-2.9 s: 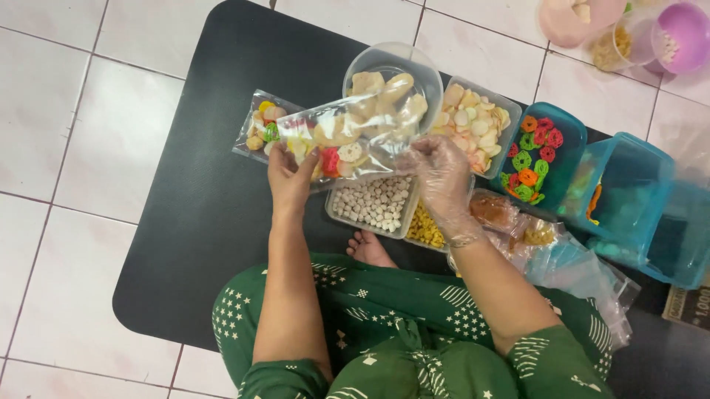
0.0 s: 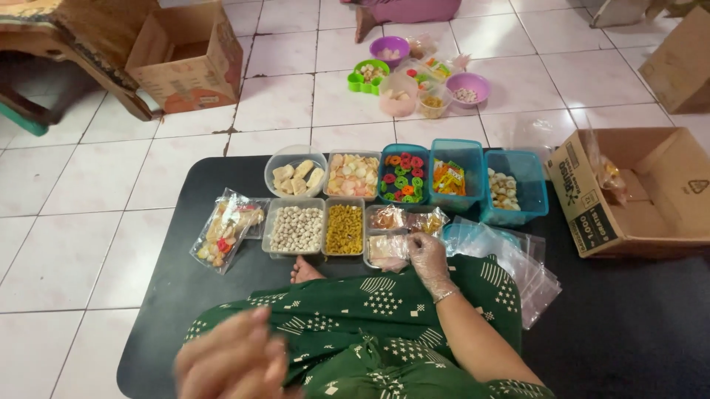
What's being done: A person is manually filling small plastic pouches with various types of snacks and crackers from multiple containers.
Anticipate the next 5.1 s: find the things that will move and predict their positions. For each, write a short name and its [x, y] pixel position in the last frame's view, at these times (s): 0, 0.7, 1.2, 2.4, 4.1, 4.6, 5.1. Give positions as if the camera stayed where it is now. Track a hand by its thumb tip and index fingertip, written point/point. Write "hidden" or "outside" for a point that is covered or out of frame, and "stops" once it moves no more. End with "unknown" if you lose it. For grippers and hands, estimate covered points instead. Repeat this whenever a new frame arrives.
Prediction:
left hand: [287, 347]/[277, 367] [364, 317]/[349, 319] [357, 308]/[349, 289] [356, 301]/[347, 285] unknown
right hand: [410, 243]/[409, 241] [521, 226]/[521, 224] [422, 252]/[424, 250] [422, 243]/[424, 249] [431, 227]/[431, 226] [429, 226]/[430, 228] [421, 224]/[422, 220]

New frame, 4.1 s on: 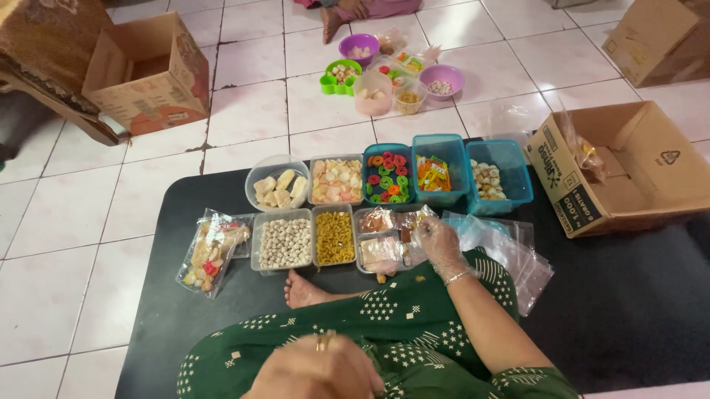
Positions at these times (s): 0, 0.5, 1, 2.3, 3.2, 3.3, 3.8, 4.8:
small clear plastic pouch: [416, 235] [414, 239] [407, 234] [365, 258] [364, 263] [364, 260] [367, 263] [368, 270]
right hand: [420, 229]/[420, 228] [419, 229]/[420, 230] [410, 227]/[410, 223] [373, 267]/[364, 246] [372, 272]/[369, 270] [372, 270]/[370, 267] [369, 274]/[367, 267] [373, 277]/[363, 269]

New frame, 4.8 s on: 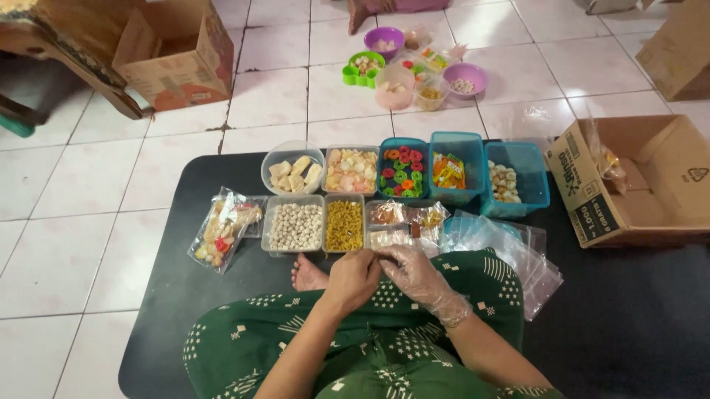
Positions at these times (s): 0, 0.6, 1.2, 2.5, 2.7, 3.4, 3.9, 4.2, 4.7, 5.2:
left hand: [377, 258]/[369, 268] [381, 268]/[371, 277] [383, 282]/[375, 266] [386, 277]/[372, 265] [380, 277]/[371, 262] [379, 274]/[370, 266] [379, 277]/[375, 266] stops
right hand: [383, 262]/[374, 254] [385, 263]/[382, 262] [385, 270]/[384, 268] [386, 271]/[388, 265] [380, 275]/[380, 268] [378, 274]/[376, 275] [376, 282]/[380, 281] [381, 274]/[383, 277] [377, 283]/[378, 283] [386, 277]/[386, 278]

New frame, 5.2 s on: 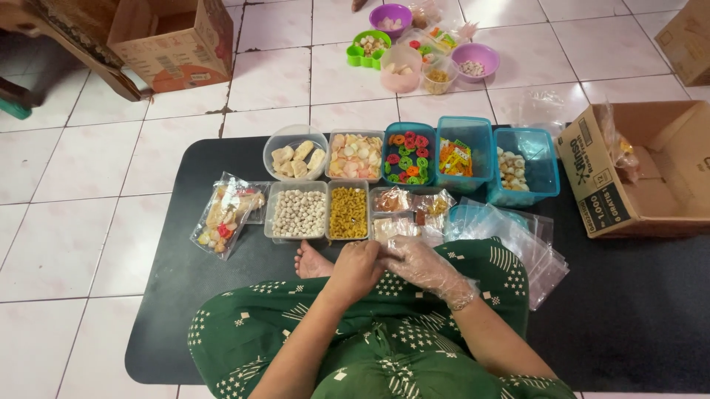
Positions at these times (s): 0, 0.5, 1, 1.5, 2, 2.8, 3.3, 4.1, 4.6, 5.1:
small clear plastic pouch: [384, 252] [378, 243] [372, 236] [384, 259] [380, 260] [375, 262] [336, 248] [330, 225] [345, 224] [350, 225]
left hand: [384, 265]/[379, 255] [376, 254]/[376, 243] [367, 239]/[364, 232] [383, 278]/[382, 252] [379, 281]/[382, 256] [387, 268]/[372, 262] [346, 244]/[339, 242] [338, 227]/[331, 217] [349, 223]/[345, 221] [358, 230]/[348, 226]
right hand: [388, 261]/[388, 261] [390, 246]/[387, 251] [388, 245]/[384, 250] [379, 269]/[384, 270] [375, 270]/[385, 271] [394, 237]/[391, 233] [389, 227]/[387, 225] [349, 235]/[351, 226] [354, 215]/[355, 210] [347, 218]/[345, 214]

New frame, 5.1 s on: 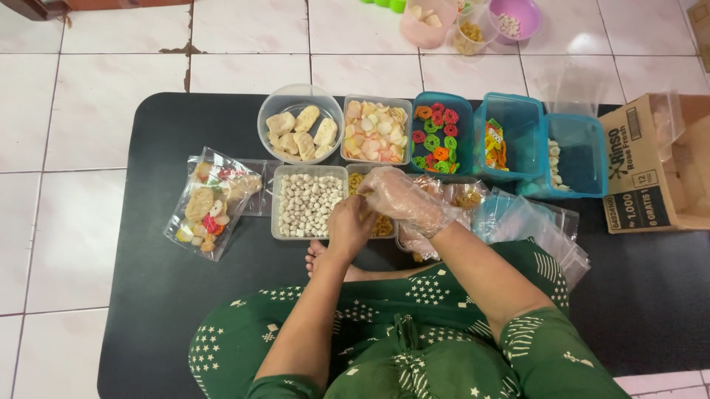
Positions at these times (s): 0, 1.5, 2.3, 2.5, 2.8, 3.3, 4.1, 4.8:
small clear plastic pouch: [367, 206] [351, 205] [370, 209] [373, 209] [372, 208] [371, 207] [360, 203] [372, 207]
left hand: [377, 214]/[365, 208] [358, 199]/[352, 194] [377, 212]/[366, 207] [381, 214]/[369, 210] [382, 215]/[368, 208] [378, 212]/[368, 202] [365, 202]/[361, 193] [379, 213]/[365, 205]
right hand: [367, 200]/[362, 194] [354, 221]/[358, 204] [383, 196]/[378, 182] [375, 204]/[368, 192] [379, 202]/[363, 192] [384, 190]/[370, 185] [370, 203]/[368, 203] [375, 204]/[363, 195]

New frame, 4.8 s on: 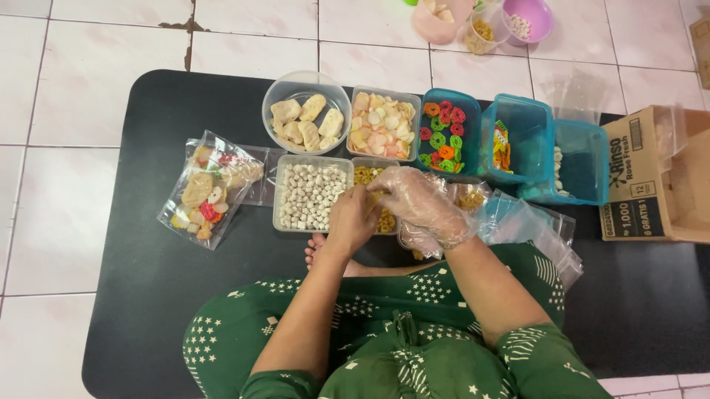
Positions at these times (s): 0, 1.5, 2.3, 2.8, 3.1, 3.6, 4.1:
small clear plastic pouch: [374, 202] [373, 197] [381, 205] [382, 209] [382, 211] stops
left hand: [382, 208]/[367, 199] [382, 208]/[369, 188] [385, 217]/[382, 199] [386, 207]/[383, 197] [381, 206]/[380, 202] [382, 211]/[381, 209] [380, 210]/[380, 209]
right hand: [380, 200]/[369, 189] [381, 195]/[382, 191] [392, 198]/[394, 183] [389, 205]/[391, 201] [389, 208]/[391, 203] stops

